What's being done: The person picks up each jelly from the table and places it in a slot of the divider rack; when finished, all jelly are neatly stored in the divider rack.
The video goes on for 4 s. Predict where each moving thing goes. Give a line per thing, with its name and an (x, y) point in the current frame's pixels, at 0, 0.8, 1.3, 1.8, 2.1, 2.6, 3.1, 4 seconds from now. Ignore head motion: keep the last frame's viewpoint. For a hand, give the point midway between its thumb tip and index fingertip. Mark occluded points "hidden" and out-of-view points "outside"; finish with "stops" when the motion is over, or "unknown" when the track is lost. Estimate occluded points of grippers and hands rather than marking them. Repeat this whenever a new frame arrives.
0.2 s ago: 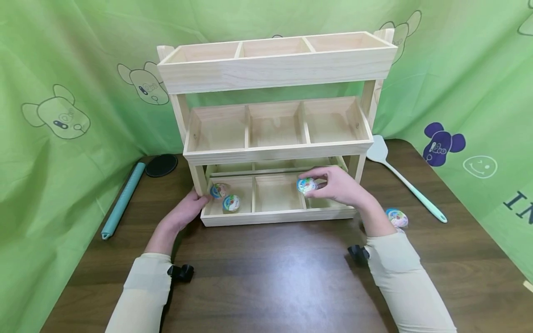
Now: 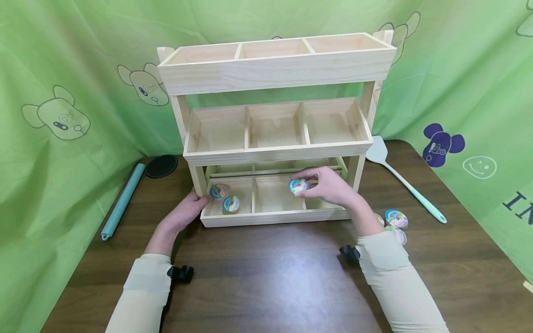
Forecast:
jelly cup with blue, green and white lid: (297, 187) (278, 189) (268, 191) (263, 191) stops
right hand: (298, 189) (277, 191) (268, 193) (262, 191) (262, 191) (265, 189) (275, 188) (305, 201)

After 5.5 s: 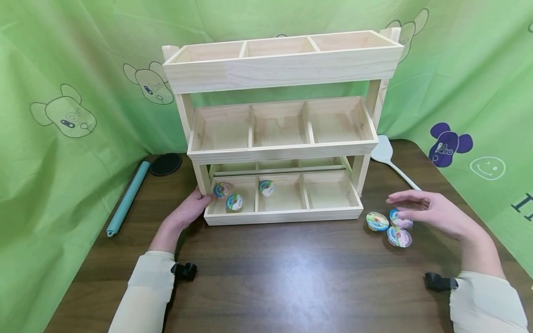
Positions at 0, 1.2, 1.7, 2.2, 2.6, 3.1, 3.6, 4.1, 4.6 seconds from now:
jelly cup with pink and blue lid: (401, 218) (399, 216) (400, 211) (393, 198) (374, 196) (345, 192) (332, 194) (320, 195) (303, 195)
right hand: (401, 208) (402, 216) (403, 210) (395, 198) (376, 194) (347, 192) (334, 195) (322, 196) (305, 197)

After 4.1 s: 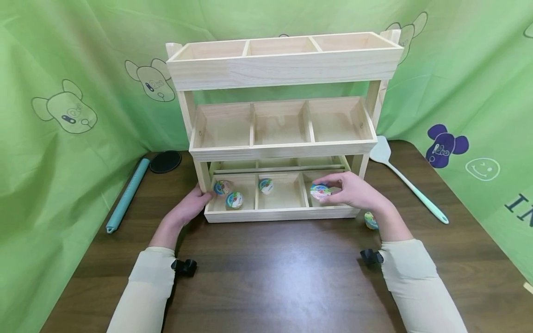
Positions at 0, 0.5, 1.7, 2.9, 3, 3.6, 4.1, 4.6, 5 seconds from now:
jelly cup with pink and blue lid: (320, 193) (303, 193) (284, 192) (281, 196) stops
right hand: (321, 194) (304, 196) (284, 195) (280, 196) (280, 194) (298, 189) (322, 194) (346, 200) (369, 203)

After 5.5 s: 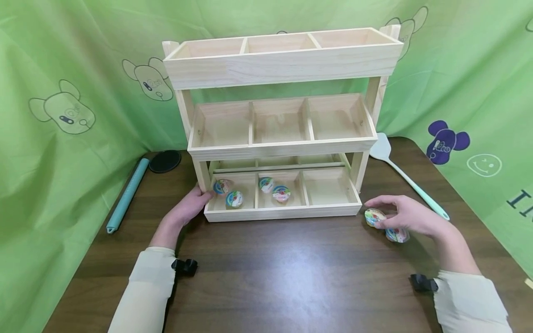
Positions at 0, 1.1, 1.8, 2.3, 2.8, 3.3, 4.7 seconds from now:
jelly cup with yellow and blue lid: (375, 217) (372, 204) (337, 191) (322, 192) (315, 188) (312, 184) (312, 182)
right hand: (376, 217) (373, 203) (339, 192) (325, 193) (318, 189) (315, 183) (325, 183)

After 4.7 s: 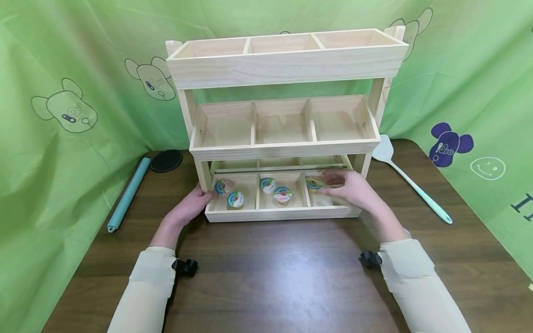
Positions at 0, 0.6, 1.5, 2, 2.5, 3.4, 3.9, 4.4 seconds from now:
jelly cup with pink and blue lid: (399, 235) (399, 235) (399, 235) (399, 235) (399, 236) (394, 235) (381, 222) (365, 205)
right hand: (327, 184) (346, 189) (387, 207) (397, 221) (400, 234) (398, 235) (385, 221) (368, 205)

